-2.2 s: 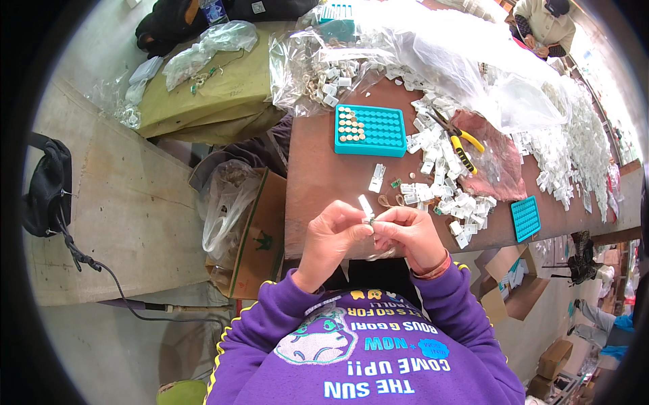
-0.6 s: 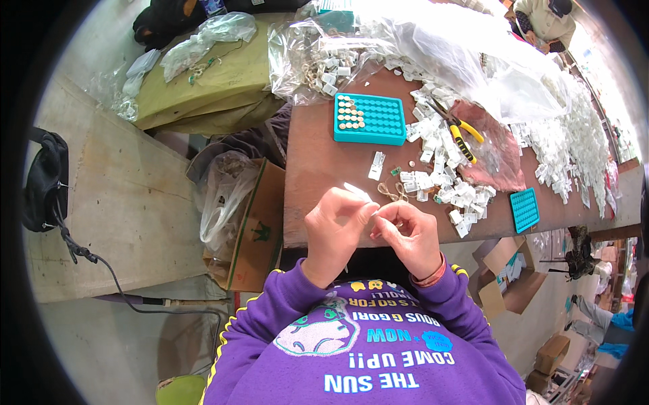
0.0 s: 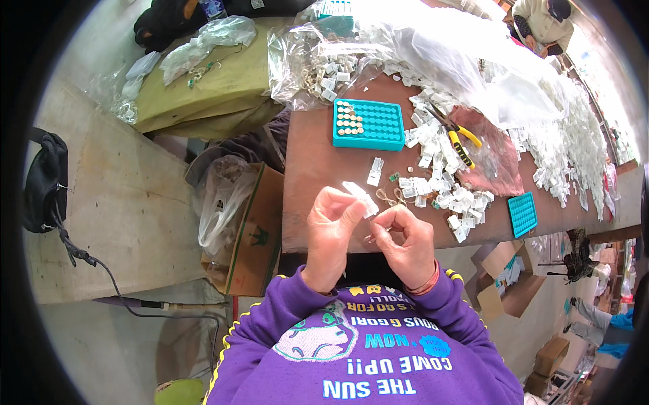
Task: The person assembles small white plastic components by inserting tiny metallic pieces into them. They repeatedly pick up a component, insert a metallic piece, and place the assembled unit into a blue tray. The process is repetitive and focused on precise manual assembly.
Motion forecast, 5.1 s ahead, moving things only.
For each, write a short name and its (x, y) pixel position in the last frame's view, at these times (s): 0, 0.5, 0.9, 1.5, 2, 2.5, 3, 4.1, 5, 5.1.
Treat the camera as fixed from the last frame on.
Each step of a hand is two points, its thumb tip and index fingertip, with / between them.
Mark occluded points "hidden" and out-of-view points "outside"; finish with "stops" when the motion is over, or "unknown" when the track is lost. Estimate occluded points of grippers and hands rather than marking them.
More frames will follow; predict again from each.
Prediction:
white hinged plastic battery case: (362, 199) (341, 155) (342, 151) (339, 148) (343, 151) (349, 153) (355, 155) (354, 153) (354, 152) (358, 157)
coiled LED wire with green circuit board: (369, 237) (356, 208) (349, 191) (349, 184) (348, 184) (349, 189) (351, 193) (353, 193) (352, 195) (352, 200)
left hand: (362, 204)/(354, 204) (330, 151)/(336, 152) (331, 150)/(338, 152) (328, 153)/(334, 148) (333, 156)/(339, 151) (339, 161)/(346, 155) (343, 160)/(349, 156) stops
right hand: (373, 227)/(377, 224) (379, 140)/(379, 133) (360, 132)/(370, 130) (358, 119)/(359, 116) (355, 152)/(358, 150) (355, 163)/(355, 160) (356, 160)/(353, 154) (361, 157)/(363, 154) (366, 178)/(358, 155) (373, 163)/(368, 150)

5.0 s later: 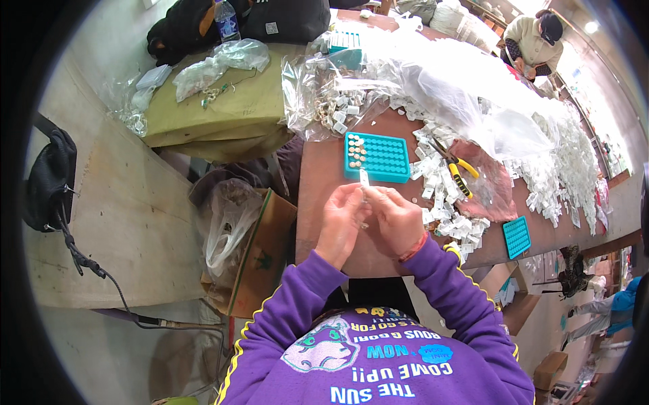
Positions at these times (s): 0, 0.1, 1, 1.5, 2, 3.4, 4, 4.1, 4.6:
white hinged plastic battery case: (365, 183) (368, 188) (367, 193) (367, 195) (372, 197) (382, 205) stops
coiled LED wire with green circuit board: (362, 224) (362, 228) (379, 231) (373, 225) (373, 226) (372, 232) stops
left hand: (356, 189)/(361, 186) (357, 191)/(363, 187) (368, 206)/(383, 203) (355, 193)/(360, 187) (360, 194)/(366, 189) (372, 199)/(382, 194) (376, 200)/(384, 196) stops
right hand: (376, 208)/(370, 187) (383, 195)/(378, 182) (380, 220)/(382, 205) (493, 189)/(493, 182) (483, 194)/(483, 188) (391, 202)/(392, 201) stops

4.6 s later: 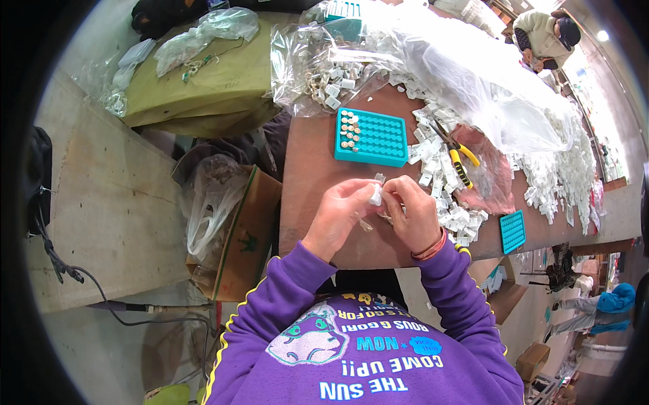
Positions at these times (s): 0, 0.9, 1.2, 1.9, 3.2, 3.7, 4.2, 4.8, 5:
white hinged plastic battery case: hidden hidden hidden (429, 128) (369, 229) (348, 213) (365, 199) (373, 207) (376, 210)
coiled LED wire with green circuit board: (385, 216) (385, 216) (385, 216) (385, 216) (390, 221) (395, 227) (389, 234) (396, 247) (390, 252)
left hand: (368, 185)/(380, 184) (385, 182)/(392, 167) (404, 127)/(411, 114) (406, 125)/(407, 121) (384, 224)/(376, 225) (351, 210)/(359, 190) (368, 216)/(363, 192) (371, 224)/(363, 214) (372, 229)/(366, 218)
right hand: (387, 193)/(389, 191) (413, 206)/(418, 199) (424, 220)/(425, 217) (411, 201)/(415, 195) (402, 201)/(396, 190) (399, 204)/(391, 195) (383, 214)/(379, 212) (384, 223)/(382, 223) (385, 231)/(382, 229)

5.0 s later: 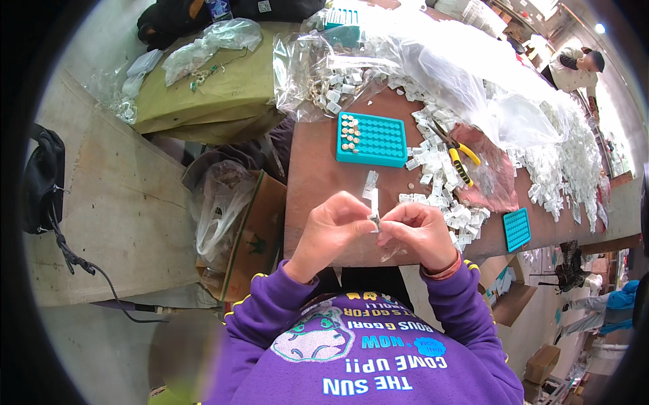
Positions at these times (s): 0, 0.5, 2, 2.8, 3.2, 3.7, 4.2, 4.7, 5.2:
white hinged plastic battery case: (375, 208) (380, 209) (337, 156) (338, 154) (342, 154) (352, 156) (357, 161) (355, 161) (346, 159)
coiled LED wire with green circuit board: (390, 249) (393, 251) (351, 194) (350, 200) (351, 199) (354, 200) (355, 203) (352, 208) (349, 207)
left hand: (372, 227)/(366, 216) (376, 225)/(372, 217) (328, 160)/(331, 159) (330, 161)/(333, 157) (334, 161)/(338, 157) (346, 167)/(348, 162) (347, 168)/(352, 164) (343, 166)/(347, 163) (337, 163)/(340, 160)
right hand: (384, 228)/(382, 226) (384, 222)/(386, 225) (366, 123)/(365, 114) (354, 117)/(354, 113) (358, 119)/(359, 115) (360, 165)/(360, 161) (365, 168)/(359, 160) (361, 184)/(350, 172) (358, 128)/(357, 125)

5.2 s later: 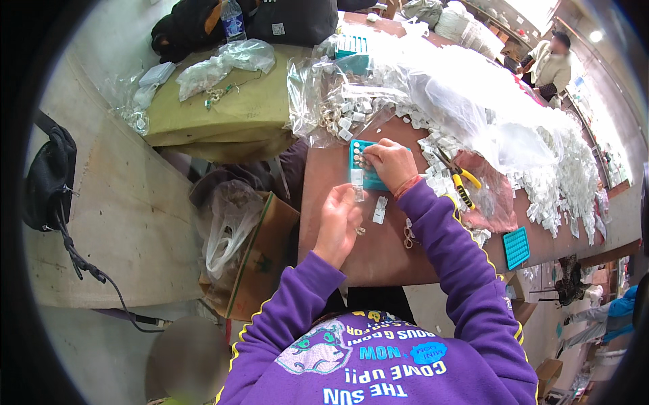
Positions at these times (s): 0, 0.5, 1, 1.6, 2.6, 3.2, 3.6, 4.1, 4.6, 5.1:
white hinged plastic battery case: (357, 184) (362, 183) (372, 190) (363, 187) (391, 221) (385, 219) (396, 218) (384, 220) (385, 218) (380, 214)
coiled LED wire with green circuit board: (359, 230) (362, 225) (362, 232) (361, 229) (372, 257) (380, 257) (382, 260) (380, 241) (370, 230) (361, 220)
left hand: (349, 188)/(352, 185) (352, 188)/(356, 185) (361, 194)/(363, 192) (354, 191)/(357, 188) (377, 214)/(389, 211) (374, 212)/(385, 206) (385, 220)/(385, 213) (371, 215)/(386, 211) (371, 217)/(379, 210) (367, 214)/(368, 207)
right hand: (368, 154)/(367, 151) (379, 174)/(380, 170) (376, 197)/(376, 193) (376, 207)/(365, 189) (396, 217)/(398, 209) (385, 233)/(386, 206) (396, 217)/(398, 209) (388, 230)/(387, 210) (401, 239)/(404, 219) (450, 234)/(447, 225)

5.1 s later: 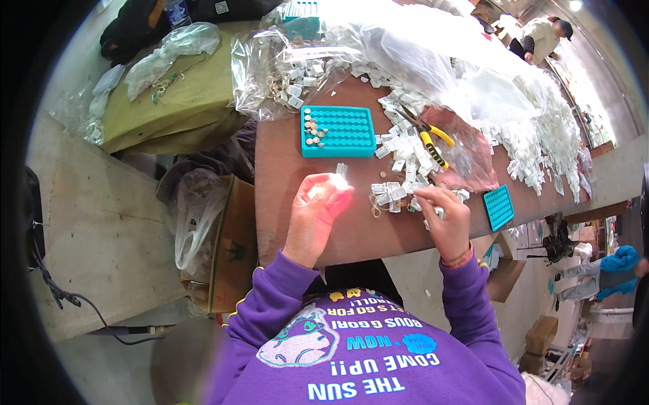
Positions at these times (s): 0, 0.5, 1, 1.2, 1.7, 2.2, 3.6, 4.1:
white hinged plastic battery case: (340, 183) (341, 181) (339, 182) (336, 183) (341, 186) (349, 192) stops
left hand: (325, 186)/(326, 178) (327, 186)/(330, 175) (328, 183)/(333, 177) (323, 181)/(332, 176) (331, 184)/(332, 179) (334, 188)/(344, 179) (338, 189)/(348, 184) (337, 191)/(348, 185)
right hand: (422, 198)/(418, 189) (396, 169)/(398, 168) (383, 164)/(382, 165) (365, 181)/(361, 178) (359, 190)/(359, 184) (363, 189)/(364, 184) (361, 193)/(363, 191) (357, 196)/(360, 192)

